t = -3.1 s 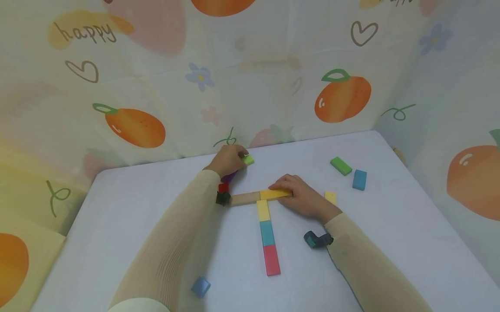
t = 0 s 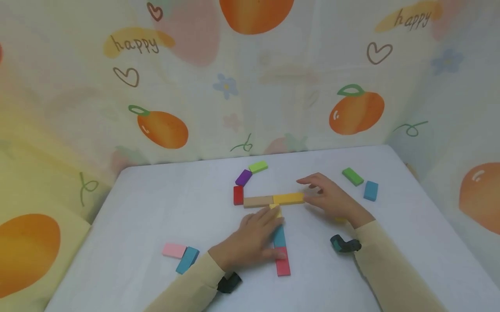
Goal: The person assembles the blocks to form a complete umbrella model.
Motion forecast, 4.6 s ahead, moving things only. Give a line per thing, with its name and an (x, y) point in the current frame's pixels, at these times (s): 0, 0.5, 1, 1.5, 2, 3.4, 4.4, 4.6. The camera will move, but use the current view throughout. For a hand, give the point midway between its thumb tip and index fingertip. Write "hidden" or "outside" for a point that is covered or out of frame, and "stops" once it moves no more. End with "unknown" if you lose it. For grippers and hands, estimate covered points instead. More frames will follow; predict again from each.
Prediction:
short pale yellow block: (342, 205) (342, 205) (337, 206) (327, 198) (318, 193) (305, 188) stops
right hand: (296, 190) (326, 207) (329, 206) (322, 199) (313, 194) (299, 189) stops

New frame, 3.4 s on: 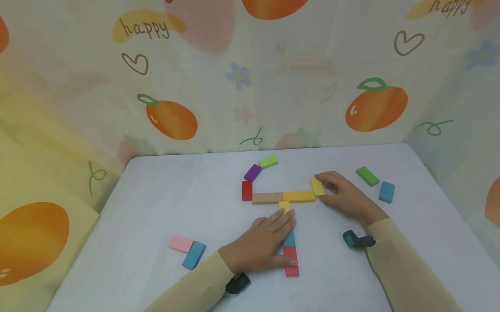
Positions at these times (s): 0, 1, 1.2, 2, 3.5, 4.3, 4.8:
right hand: (311, 187) (310, 187) (311, 187) (310, 187) (353, 158) (364, 161) (359, 174)

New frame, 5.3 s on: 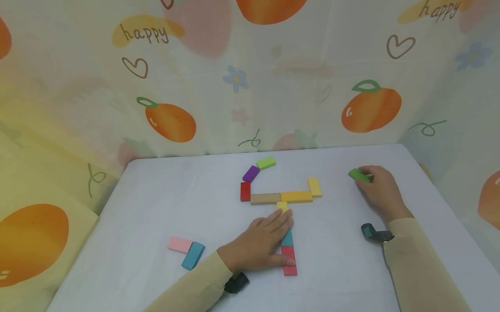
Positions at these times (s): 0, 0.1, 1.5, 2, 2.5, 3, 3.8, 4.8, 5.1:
green block: (360, 175) (358, 175) (325, 168) (315, 167) (307, 168) (303, 170) stops
right hand: (353, 176) (351, 175) (322, 168) (309, 165) (300, 165) (296, 167) stops

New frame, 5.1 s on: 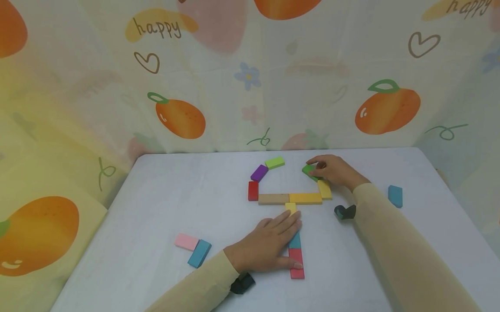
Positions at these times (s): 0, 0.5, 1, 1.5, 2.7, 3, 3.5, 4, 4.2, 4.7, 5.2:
right hand: (304, 169) (303, 169) (304, 169) (303, 168) (340, 159) (353, 161) (386, 167) (394, 181) (385, 184) (383, 188) (383, 189)

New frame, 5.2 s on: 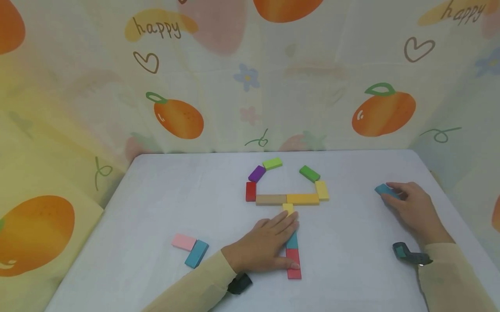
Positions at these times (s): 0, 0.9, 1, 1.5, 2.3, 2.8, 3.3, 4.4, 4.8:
blue block: (386, 192) (350, 168) (343, 165) (319, 159) (295, 157) (289, 159) (289, 162) stops
right hand: (379, 190) (341, 167) (336, 165) (312, 159) (289, 158) (285, 160) (285, 162) (294, 163) (303, 171)

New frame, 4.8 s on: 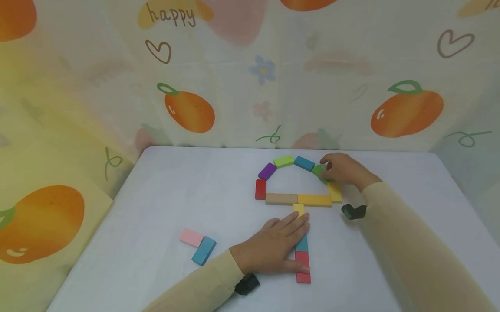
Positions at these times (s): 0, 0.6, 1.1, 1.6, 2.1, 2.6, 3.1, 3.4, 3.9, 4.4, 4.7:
right hand: (315, 170) (312, 167) (300, 162) (300, 163) (300, 162) (299, 162) (298, 160) (303, 158) (320, 170) (337, 186) (334, 194)

